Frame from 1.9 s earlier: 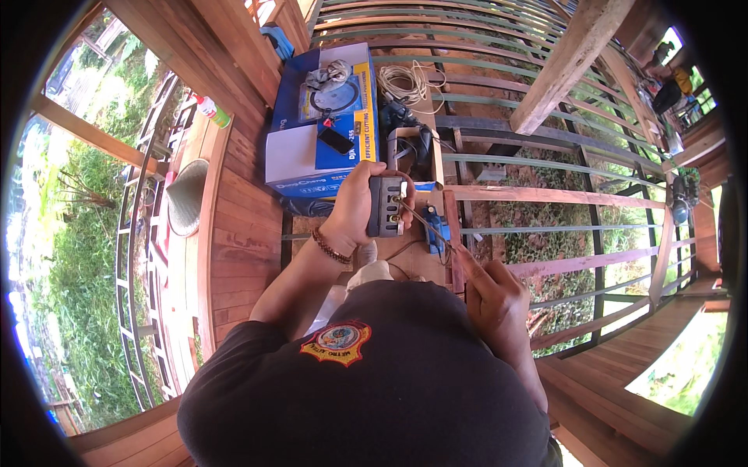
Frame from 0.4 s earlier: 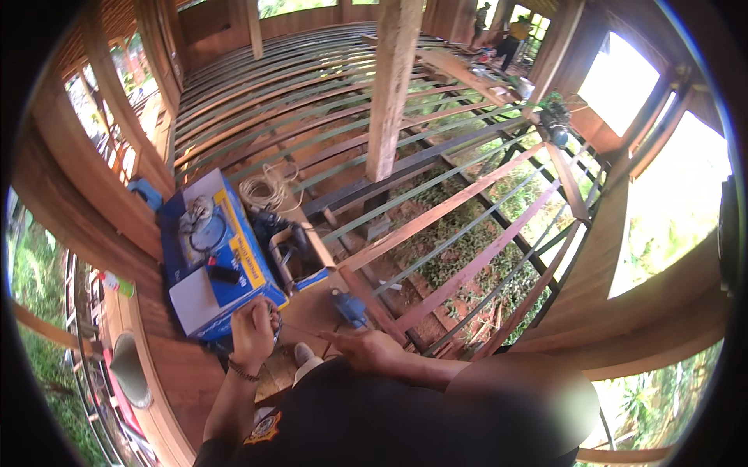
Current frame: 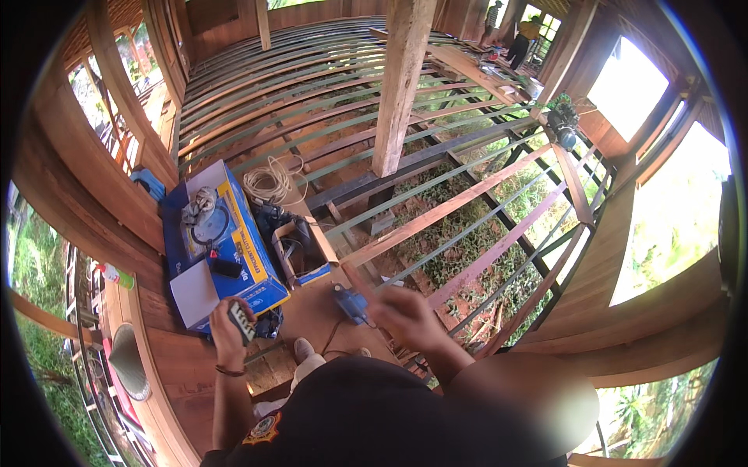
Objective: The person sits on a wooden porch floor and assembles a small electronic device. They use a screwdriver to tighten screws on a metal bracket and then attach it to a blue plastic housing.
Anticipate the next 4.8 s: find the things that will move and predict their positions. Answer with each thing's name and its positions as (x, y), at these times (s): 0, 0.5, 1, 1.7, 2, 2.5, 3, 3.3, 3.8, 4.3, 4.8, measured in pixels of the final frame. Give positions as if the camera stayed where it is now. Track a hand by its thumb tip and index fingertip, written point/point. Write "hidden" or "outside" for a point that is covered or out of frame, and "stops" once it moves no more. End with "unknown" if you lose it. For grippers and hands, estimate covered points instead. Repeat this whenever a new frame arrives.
slotted metal blade bracket: (243, 320) (281, 346) (281, 354) (268, 325) (253, 310) (323, 306) (353, 311) (354, 294) (360, 291) (313, 287) (260, 270)
dark gauge block: (236, 323) (276, 348) (275, 358) (263, 328) (248, 315) (244, 310) (227, 287) (220, 277) (215, 283) (209, 290) (209, 290)
screwdriver: (365, 345) (588, 358) (488, 300) (249, 301) (228, 281) (321, 284) (351, 293) (355, 279) (364, 277) (309, 276) (398, 304)
left hand: (223, 299)/(240, 304) (262, 325)/(281, 332) (257, 332)/(280, 336) (239, 287)/(264, 297) (227, 274)/(247, 286) (230, 287)/(240, 293) (235, 274)/(238, 270) (211, 270)/(210, 265) (194, 281)/(188, 278) (309, 290)/(314, 294) (257, 273)/(255, 271)
right hand: (376, 312)/(373, 314) (561, 400)/(531, 415) (513, 367)/(438, 303) (271, 339)/(254, 289) (246, 317)/(234, 274) (307, 314)/(320, 298) (343, 317)/(354, 304) (342, 302)/(356, 284) (347, 298)/(363, 284) (310, 302)/(316, 280) (380, 282)/(382, 288)

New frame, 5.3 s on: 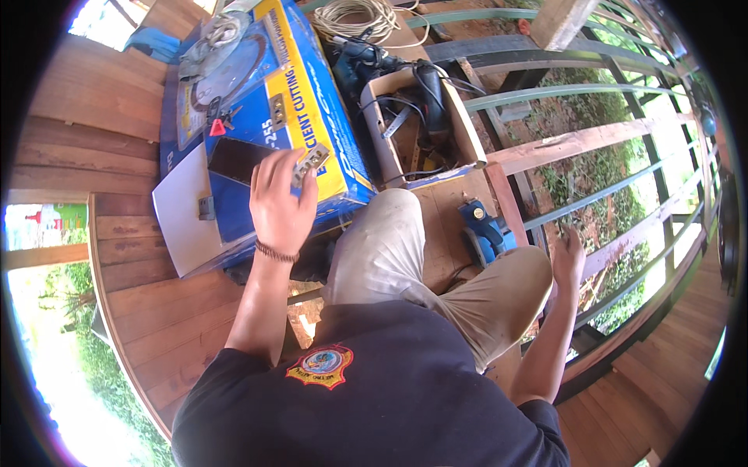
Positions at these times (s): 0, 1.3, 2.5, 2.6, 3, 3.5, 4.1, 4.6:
blue electric planer: (485, 232) (493, 238) (374, 272) (376, 272) (381, 274) (319, 308) (318, 306) (331, 275)
left hand: (309, 172)/(302, 153) (406, 252)/(411, 229) (326, 308)/(337, 240) (326, 309)/(339, 243) (324, 300)/(326, 238) (240, 295)/(252, 254) (242, 300)/(243, 270) (291, 292)/(263, 278)
right hand: (558, 238)/(563, 225) (501, 240)/(500, 241) (469, 249)/(465, 238) (456, 238)/(454, 227) (434, 251)/(438, 254) (394, 311)/(396, 287) (327, 259)/(321, 236) (317, 223)/(315, 224)

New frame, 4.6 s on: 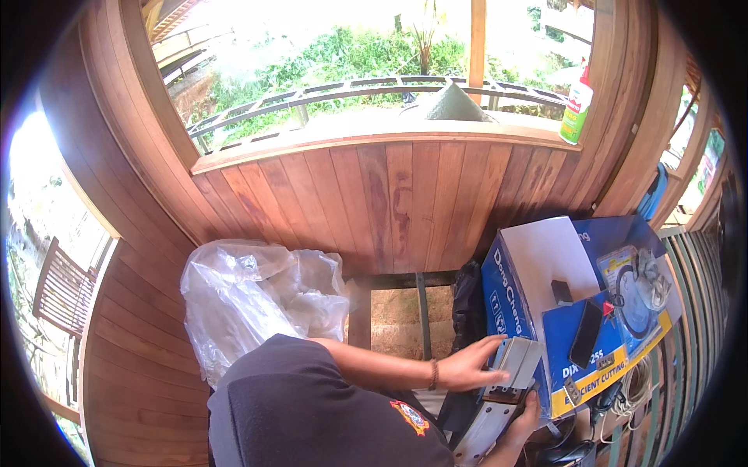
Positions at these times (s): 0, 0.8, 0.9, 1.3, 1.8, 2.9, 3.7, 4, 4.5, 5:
blue electric planer: (497, 399) (488, 394) (486, 391) (490, 393) (490, 385) (487, 386) (484, 384) (490, 386) (480, 377) (479, 372)
left hand: (506, 377)/(507, 341) (488, 391)/(508, 347) (485, 388)/(504, 343) (493, 383)/(511, 341) (497, 366)/(511, 329) (490, 370)/(512, 325) (486, 360)/(510, 329) (492, 360)/(515, 331) (477, 341)/(500, 332) (474, 336)/(497, 333)
right hand: (534, 393)/(525, 383) (523, 391)/(520, 379) (519, 391)/(518, 376) (517, 395)/(521, 379) (565, 402)/(580, 396) (503, 403)/(515, 391) (570, 405)/(578, 396) (569, 405)/(577, 397) (569, 408)/(578, 400) (572, 412)/(580, 405)

